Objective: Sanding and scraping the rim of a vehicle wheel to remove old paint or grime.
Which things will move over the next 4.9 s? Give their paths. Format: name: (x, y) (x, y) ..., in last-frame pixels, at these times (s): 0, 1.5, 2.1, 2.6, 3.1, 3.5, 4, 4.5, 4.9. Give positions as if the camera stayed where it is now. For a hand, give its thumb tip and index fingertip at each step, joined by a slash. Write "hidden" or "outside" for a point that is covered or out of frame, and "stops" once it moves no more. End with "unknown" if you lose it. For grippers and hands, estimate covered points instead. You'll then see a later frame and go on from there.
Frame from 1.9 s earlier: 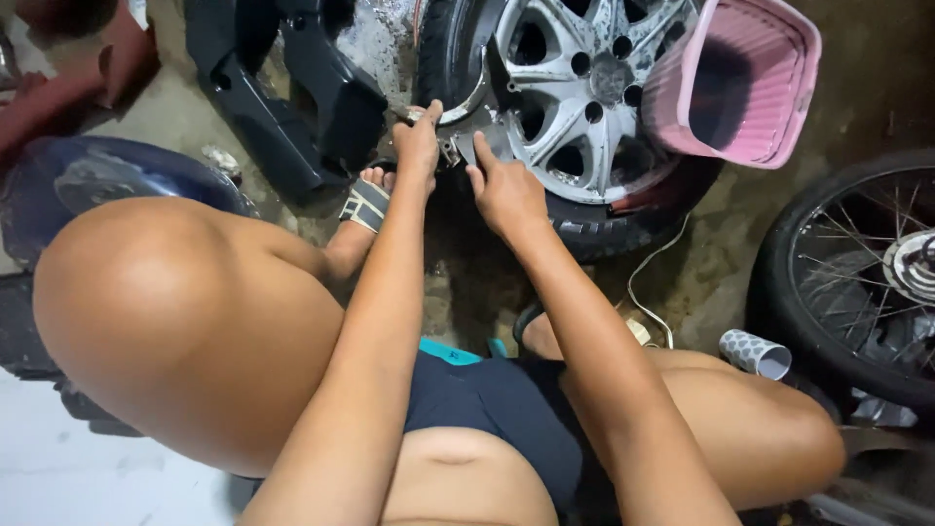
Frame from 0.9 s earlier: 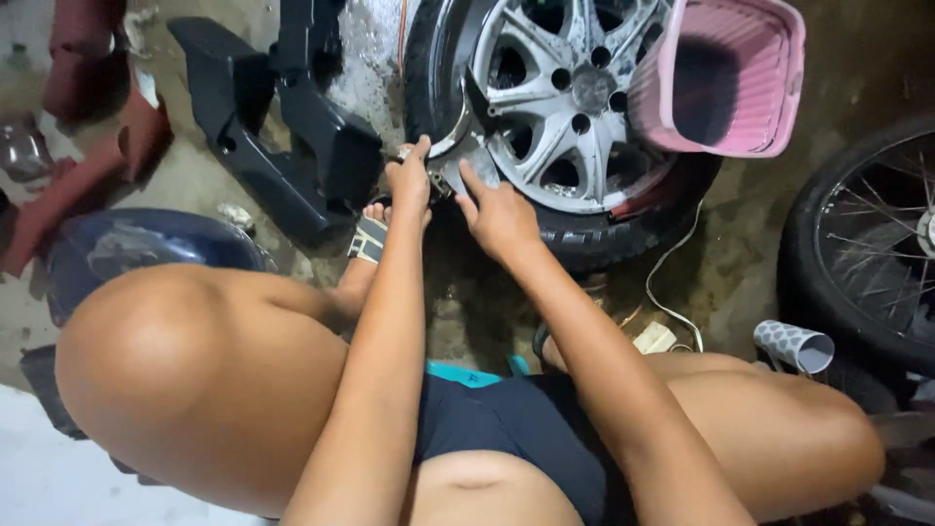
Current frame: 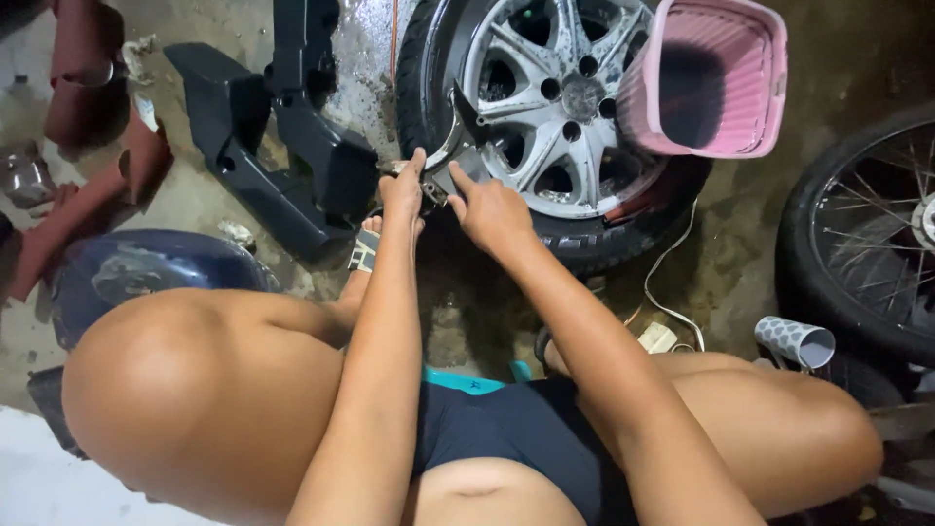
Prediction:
flat metal paint scraper: (462, 175) (466, 183) (459, 175) (471, 181) (485, 193) (482, 189) (480, 189) (476, 180) (473, 184)
right hand: (450, 197)/(452, 166) (455, 205)/(461, 174) (449, 191)/(453, 162) (468, 218)/(473, 167) (503, 229)/(495, 185) (491, 220)/(492, 193) (491, 229)/(482, 195) (482, 212)/(479, 180) (478, 211)/(469, 181)

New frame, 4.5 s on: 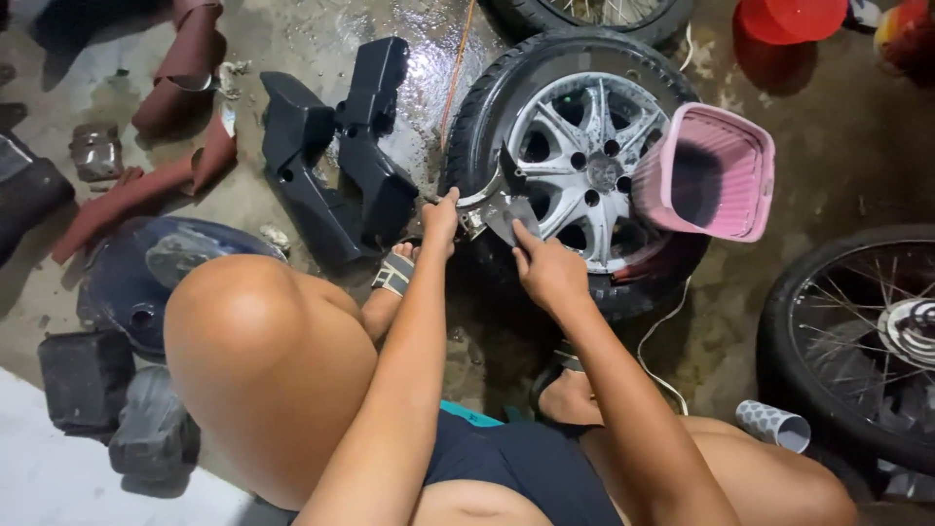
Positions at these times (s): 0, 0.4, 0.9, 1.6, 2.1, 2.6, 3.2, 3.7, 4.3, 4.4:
left hand: (456, 189)/(440, 207) (460, 187)/(440, 206) (463, 183)/(435, 206) (450, 196)/(421, 175) stops
right hand: (516, 251)/(515, 225) (510, 250)/(505, 225) (510, 251)/(505, 227) (501, 249)/(500, 227) (497, 246)/(501, 226) (495, 248)/(499, 225) (495, 241)/(498, 219) (498, 248)/(501, 225) (496, 246)/(500, 220) (496, 258)/(499, 232)

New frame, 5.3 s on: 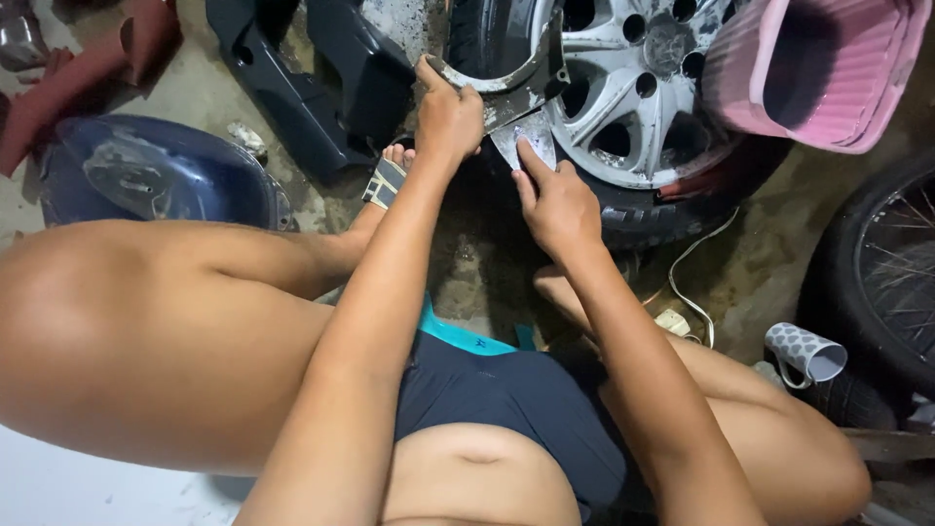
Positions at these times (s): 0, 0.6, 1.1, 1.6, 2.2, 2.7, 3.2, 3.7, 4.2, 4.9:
curved black and silver metal bracket: (511, 92) (512, 91) (512, 89) (511, 93) (510, 91) (513, 91) (514, 95) (513, 92) (514, 91) outside
flat metal paint scraper: (526, 145) (523, 149) (520, 146) (519, 145) (527, 136) (526, 129) (530, 136) (520, 131) (524, 140) (543, 137)
left hand: (460, 88)/(426, 58) (462, 87)/(423, 57) (463, 87)/(421, 56) (464, 86)/(426, 56) (463, 87)/(421, 58) (466, 88)/(429, 58) (468, 91)/(425, 58) (467, 89)/(426, 58) (462, 87)/(427, 57) outside
right hand: (518, 174)/(520, 139) (516, 179)/(519, 145) (514, 176)/(516, 142) (509, 174)/(514, 140) (517, 167)/(520, 131) (516, 161)/(517, 125) (523, 169)/(520, 132) (511, 163)/(516, 128) (514, 171)/(519, 135) (537, 174)/(544, 134)

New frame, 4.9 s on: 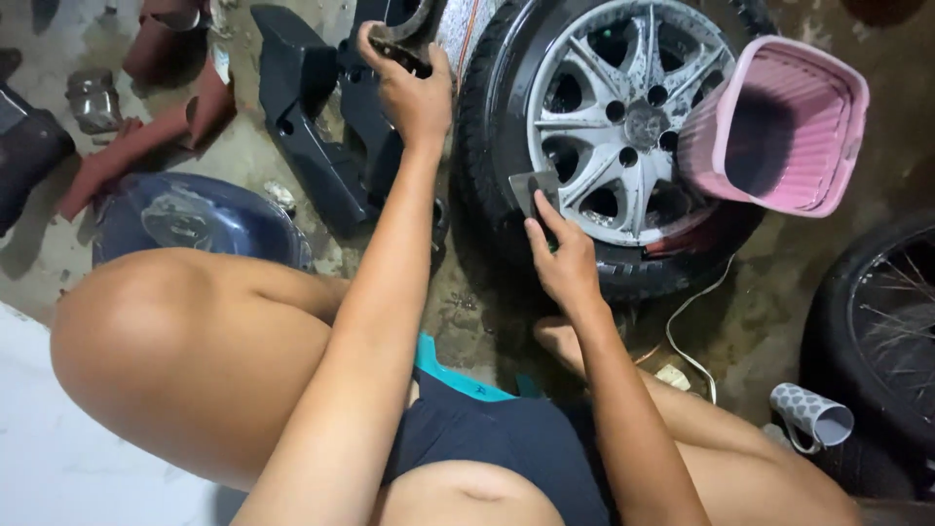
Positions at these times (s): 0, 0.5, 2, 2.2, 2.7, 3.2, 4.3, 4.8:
curved black and silver metal bracket: (406, 39) (418, 64) (502, 184) (504, 186) (512, 188) (509, 188) (511, 182) (510, 177)
flat metal paint scraper: (536, 194) (552, 198) (519, 232) (518, 230) (518, 228) (518, 225) (531, 235) (537, 233)
left hand: (430, 47)/(375, 28) (422, 55)/(412, 38) (462, 165)/(437, 155) (483, 167)/(437, 150) (479, 172)/(479, 169) (471, 169)/(473, 170) (488, 178)/(474, 183) (519, 227)/(468, 189)
right hand: (531, 225)/(537, 193) (545, 229)/(553, 199) (512, 258)/(516, 231) (510, 256)/(515, 230) (509, 253)/(515, 227) (508, 247)/(515, 222) (525, 260)/(535, 235) (529, 254)/(536, 226)

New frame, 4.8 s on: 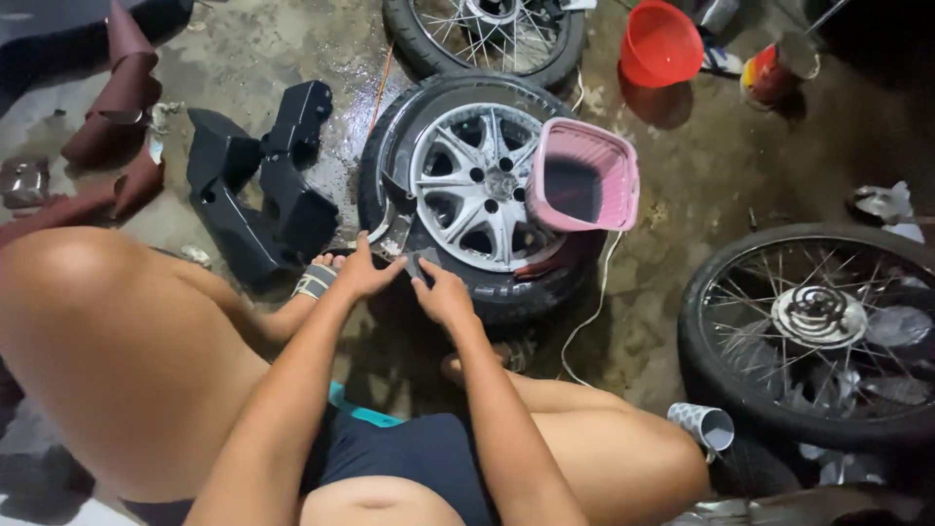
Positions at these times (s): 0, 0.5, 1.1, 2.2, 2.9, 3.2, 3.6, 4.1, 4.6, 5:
left hand: (404, 259)/(363, 236) (408, 272)/(370, 262) (411, 270)/(378, 214) (416, 253)/(381, 210) (410, 268)/(381, 213) (410, 274)/(381, 217) (402, 281)/(383, 216) (399, 287)/(384, 221) stops

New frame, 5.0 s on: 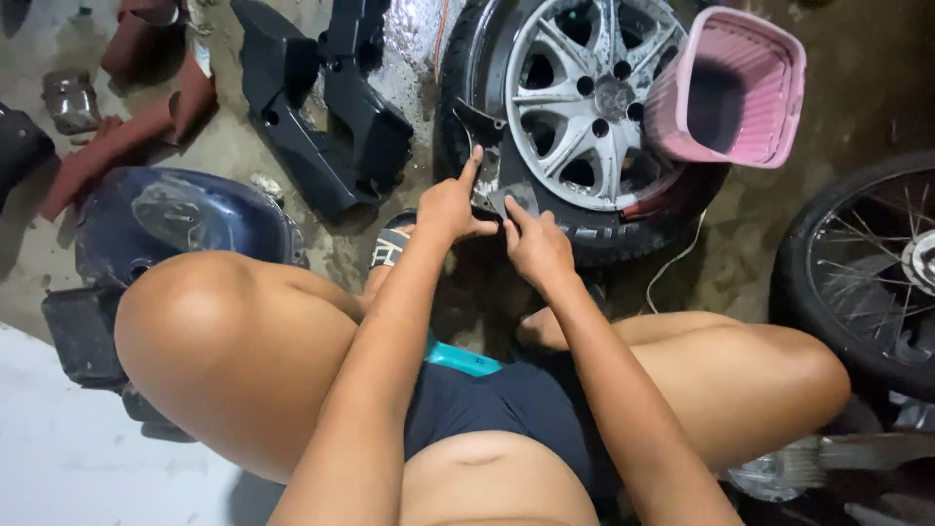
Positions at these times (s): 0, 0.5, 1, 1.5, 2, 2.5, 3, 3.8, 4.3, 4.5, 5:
flat metal paint scraper: (514, 203) (511, 196) (509, 190) (509, 188) (511, 196) (505, 187) (507, 192) (512, 197) (511, 186) (512, 182) (511, 191)
right hand: (508, 222)/(508, 198) (502, 217)/(503, 192) (502, 213)/(502, 189) (501, 211)/(498, 185) (503, 223)/(502, 195) (501, 211)/(496, 183) (501, 219)/(497, 192) (497, 218)/(504, 192) (499, 207)/(501, 181) (500, 201)/(502, 177) (501, 214)/(501, 186)

